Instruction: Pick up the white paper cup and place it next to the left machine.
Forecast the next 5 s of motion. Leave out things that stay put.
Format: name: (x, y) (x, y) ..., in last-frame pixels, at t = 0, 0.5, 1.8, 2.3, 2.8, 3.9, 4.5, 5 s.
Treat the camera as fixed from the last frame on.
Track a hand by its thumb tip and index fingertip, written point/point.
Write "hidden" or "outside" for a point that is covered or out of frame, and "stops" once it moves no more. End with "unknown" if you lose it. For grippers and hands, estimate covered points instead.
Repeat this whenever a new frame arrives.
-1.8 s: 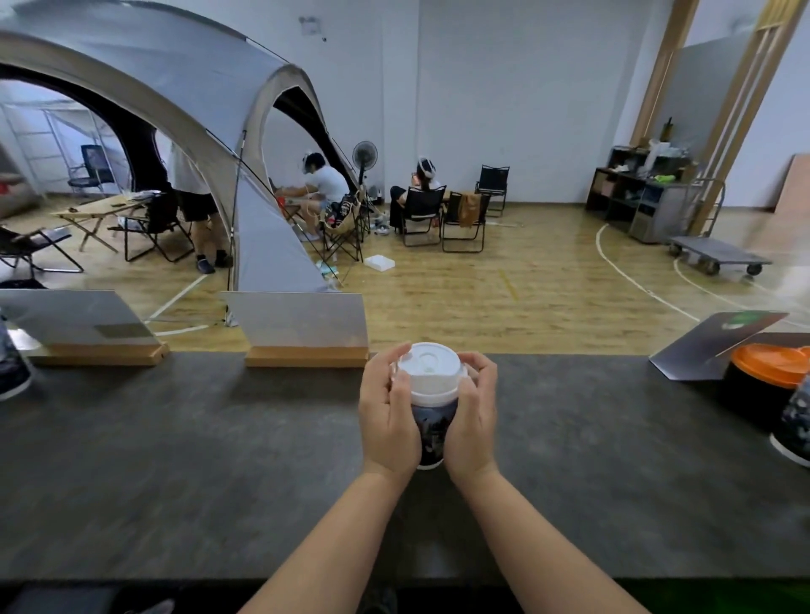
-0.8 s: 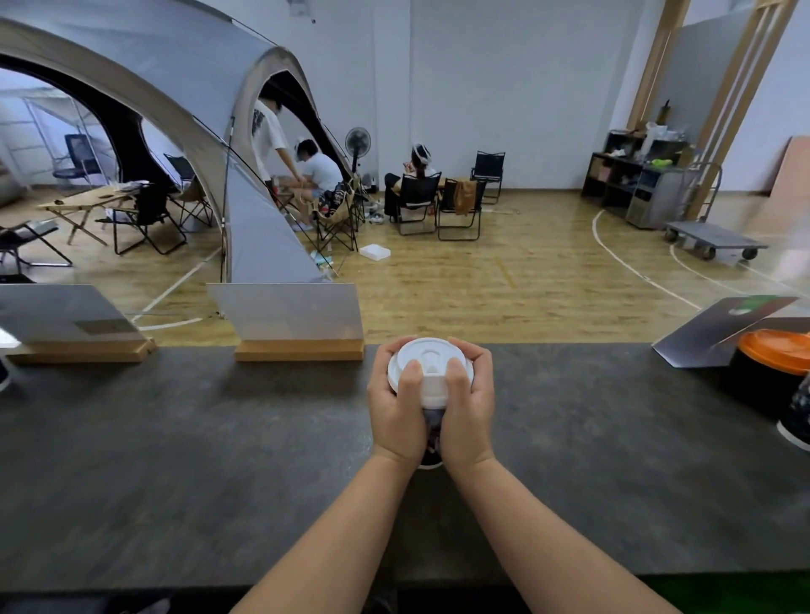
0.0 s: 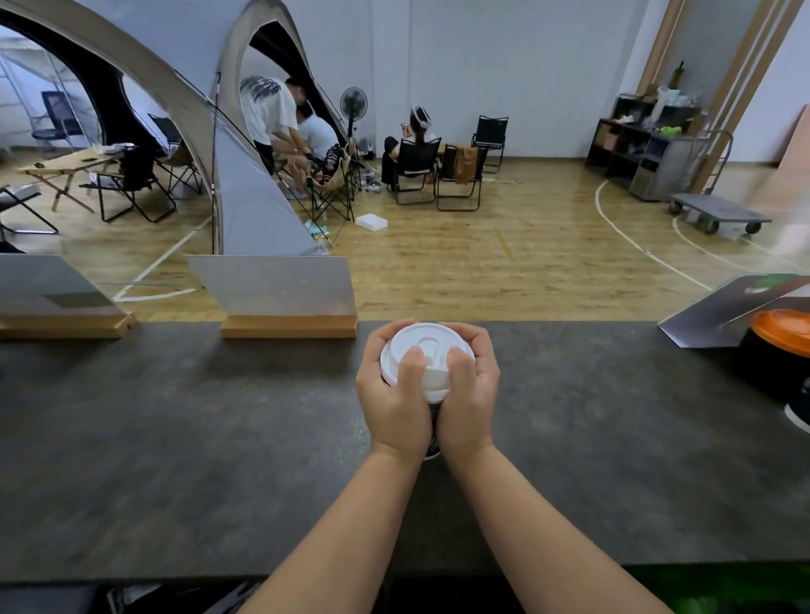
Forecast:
printed paper cup with white lid: (429, 384) (423, 400) (427, 385) (421, 400) (420, 379) (430, 379) (436, 374) (410, 387)
left hand: (419, 351)/(419, 330) (430, 347)/(420, 330) (378, 351)/(409, 331) (371, 344)/(394, 332) (385, 362)/(397, 330) (385, 350)/(405, 326) (386, 348)/(404, 329) (383, 405)/(366, 374)
right hand: (449, 350)/(438, 335) (444, 351)/(434, 339) (462, 353)/(432, 335) (451, 358)/(441, 332) (451, 357)/(434, 333) (468, 354)/(443, 334) (473, 347)/(450, 327) (443, 355)/(421, 349)

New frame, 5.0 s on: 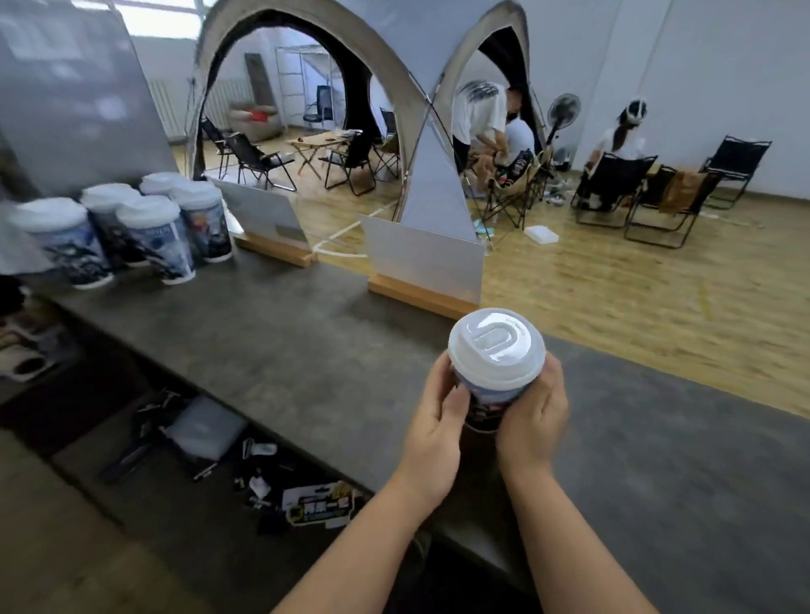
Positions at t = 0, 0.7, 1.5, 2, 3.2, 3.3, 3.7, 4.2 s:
printed paper cup with white lid: (492, 371) (211, 352) (128, 277) (125, 265) (142, 270) (144, 271) (139, 278) (139, 278)
left hand: (465, 381)/(462, 350) (158, 366)/(160, 329) (80, 275)/(79, 257) (78, 263)/(81, 244) (118, 289)/(84, 248) (119, 291)/(91, 250) (48, 288)/(32, 264) (173, 333)/(182, 320)
right hand: (542, 362)/(520, 346) (208, 339)/(211, 309) (118, 262)/(127, 255) (119, 252)/(124, 245) (154, 251)/(171, 244) (160, 255)/(170, 245) (183, 270)/(190, 256) (255, 383)/(272, 353)

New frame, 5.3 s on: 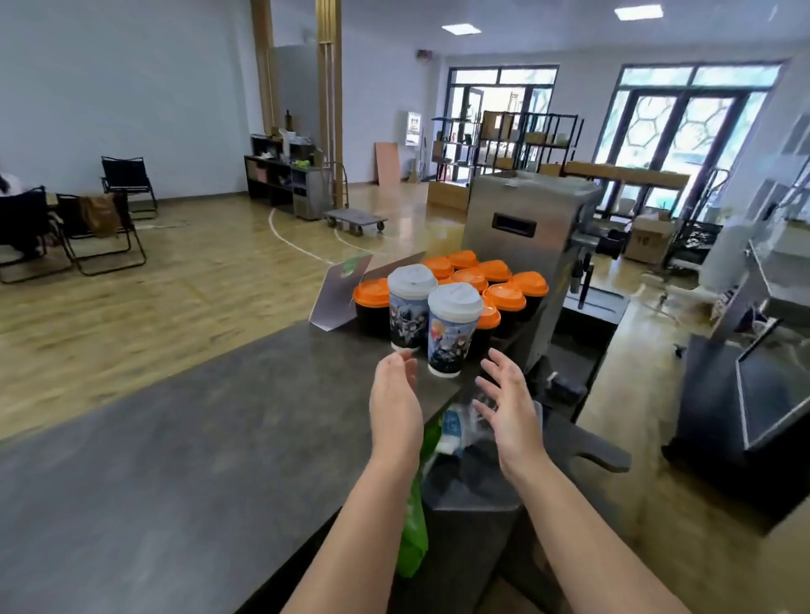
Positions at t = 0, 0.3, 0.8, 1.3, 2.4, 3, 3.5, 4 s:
printed paper cup with white lid: (452, 329) (454, 327) (364, 337) outside outside outside outside outside
left hand: (393, 361)/(413, 351) (424, 313)/(425, 313) (338, 332)/(336, 328) outside outside outside outside outside
right hand: (506, 363)/(490, 348) (496, 312)/(491, 304) (397, 328)/(384, 310) (74, 479)/(31, 464) outside outside outside outside

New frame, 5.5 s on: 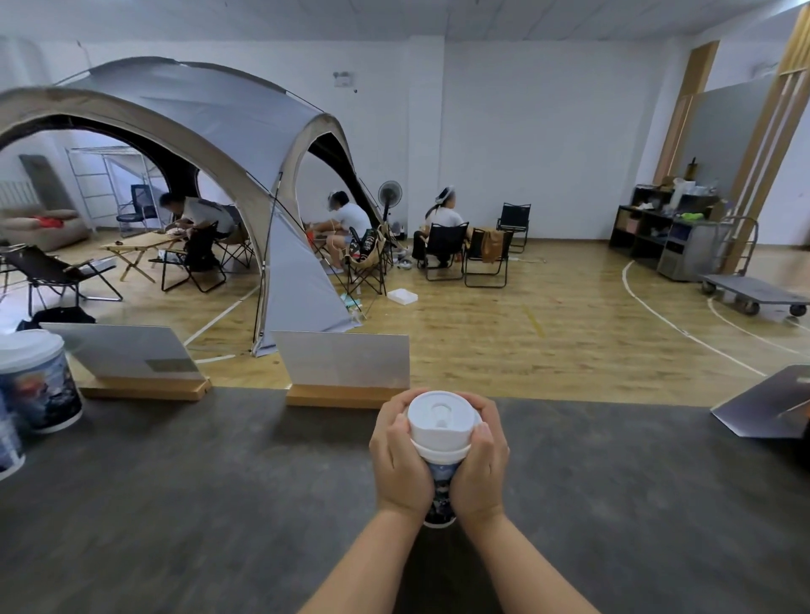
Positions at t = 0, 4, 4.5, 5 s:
printed paper cup with white lid: (440, 454) hidden hidden outside

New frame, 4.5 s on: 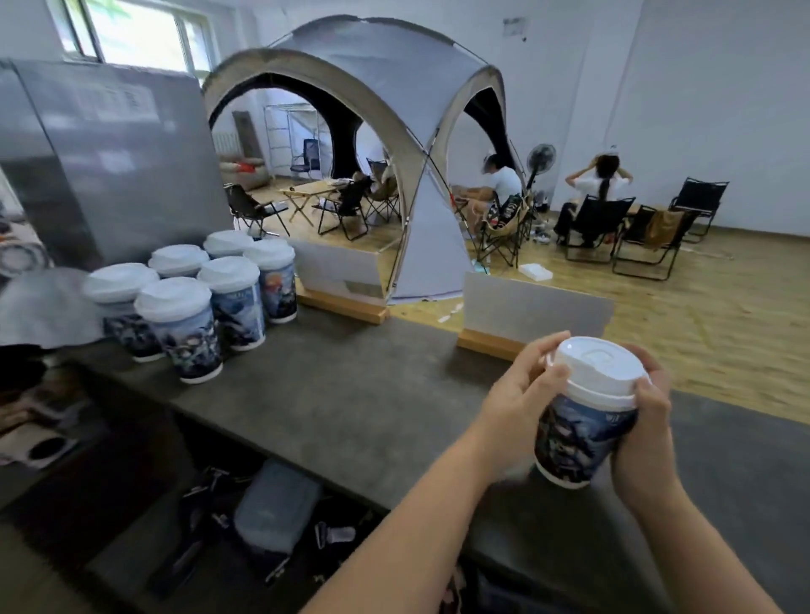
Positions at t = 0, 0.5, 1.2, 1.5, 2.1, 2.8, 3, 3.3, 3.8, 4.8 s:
printed paper cup with white lid: hidden (307, 303) (321, 286) (320, 288) stops
printed paper cup with white lid: hidden hidden hidden hidden outside outside outside outside outside (525, 381)

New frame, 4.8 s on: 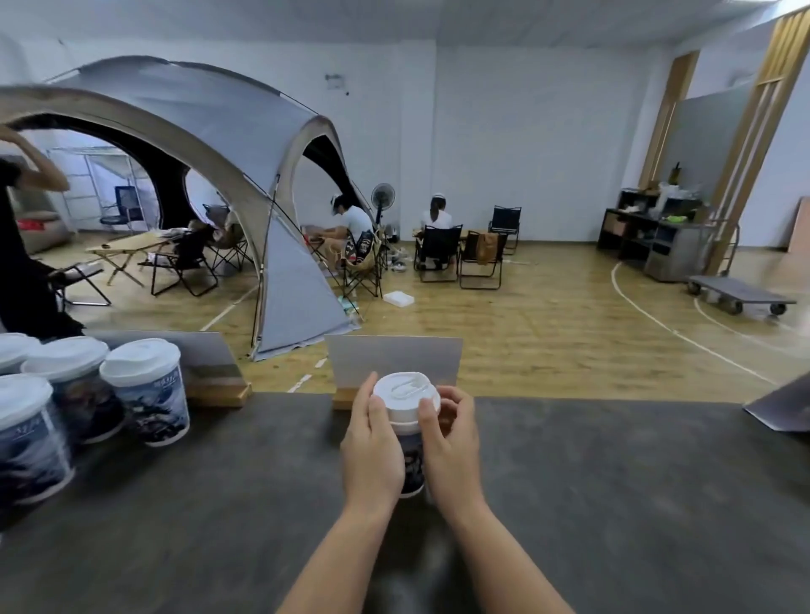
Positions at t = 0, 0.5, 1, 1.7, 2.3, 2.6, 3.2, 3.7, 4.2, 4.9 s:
left hand: (370, 394)/(375, 367) (369, 401)/(383, 379) (373, 396)/(391, 382) (402, 392)/(396, 371) (400, 393)/(398, 372) (375, 385)/(402, 373) (374, 386)/(404, 374) (401, 387)/(406, 374) (382, 396)/(402, 378) (381, 393)/(399, 370)
right hand: (420, 397)/(429, 388) (424, 400)/(426, 382) (444, 391)/(425, 391) (421, 388)/(412, 381) (419, 389)/(413, 383) (438, 388)/(424, 386) (437, 393)/(426, 385) (441, 399)/(439, 385) (444, 398)/(434, 381) (452, 394)/(437, 386)

